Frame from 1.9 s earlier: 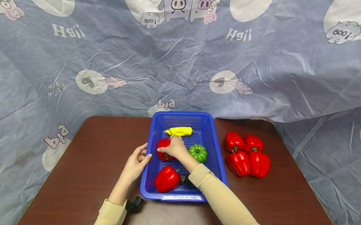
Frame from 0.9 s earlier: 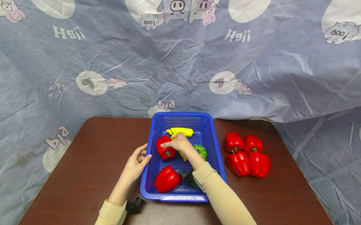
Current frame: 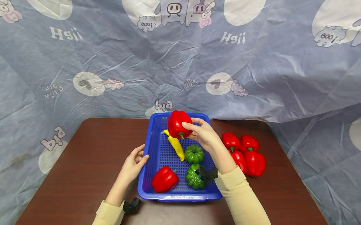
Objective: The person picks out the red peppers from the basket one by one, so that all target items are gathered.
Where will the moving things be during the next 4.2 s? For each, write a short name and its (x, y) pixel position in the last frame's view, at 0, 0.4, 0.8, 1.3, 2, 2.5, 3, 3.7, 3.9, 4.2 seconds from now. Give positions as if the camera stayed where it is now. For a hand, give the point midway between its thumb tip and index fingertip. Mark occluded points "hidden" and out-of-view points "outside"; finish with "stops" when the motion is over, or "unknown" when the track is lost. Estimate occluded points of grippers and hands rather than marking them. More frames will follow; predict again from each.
red bell pepper: (180, 124) (201, 126) (223, 138) (237, 158) (243, 179) (244, 187) (243, 188) (243, 186) (241, 186) (239, 186)
right hand: (191, 121) (212, 124) (235, 136) (249, 157) (252, 178) (250, 187) (249, 188) (248, 185) (247, 185) (243, 186)

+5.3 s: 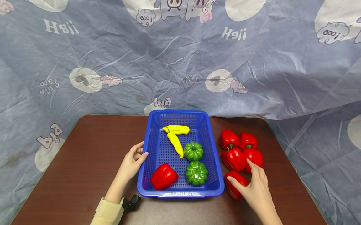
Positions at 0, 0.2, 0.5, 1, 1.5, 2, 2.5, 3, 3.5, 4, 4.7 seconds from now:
red bell pepper: (164, 177) (164, 177) (164, 177) (164, 177) (164, 177) (164, 177) (164, 176) (164, 173) (167, 164) (186, 156) (234, 157)
right hand: (242, 170) (239, 157) (226, 140) (184, 138) (165, 153) (163, 171) (166, 175) (166, 171) (171, 161) (191, 153) (241, 155)

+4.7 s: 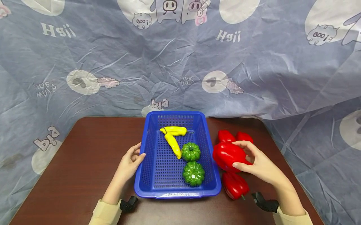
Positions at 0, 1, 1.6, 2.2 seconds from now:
red bell pepper: (229, 156) (264, 183) (261, 189) hidden
right hand: (236, 154) (275, 182) (272, 186) unknown

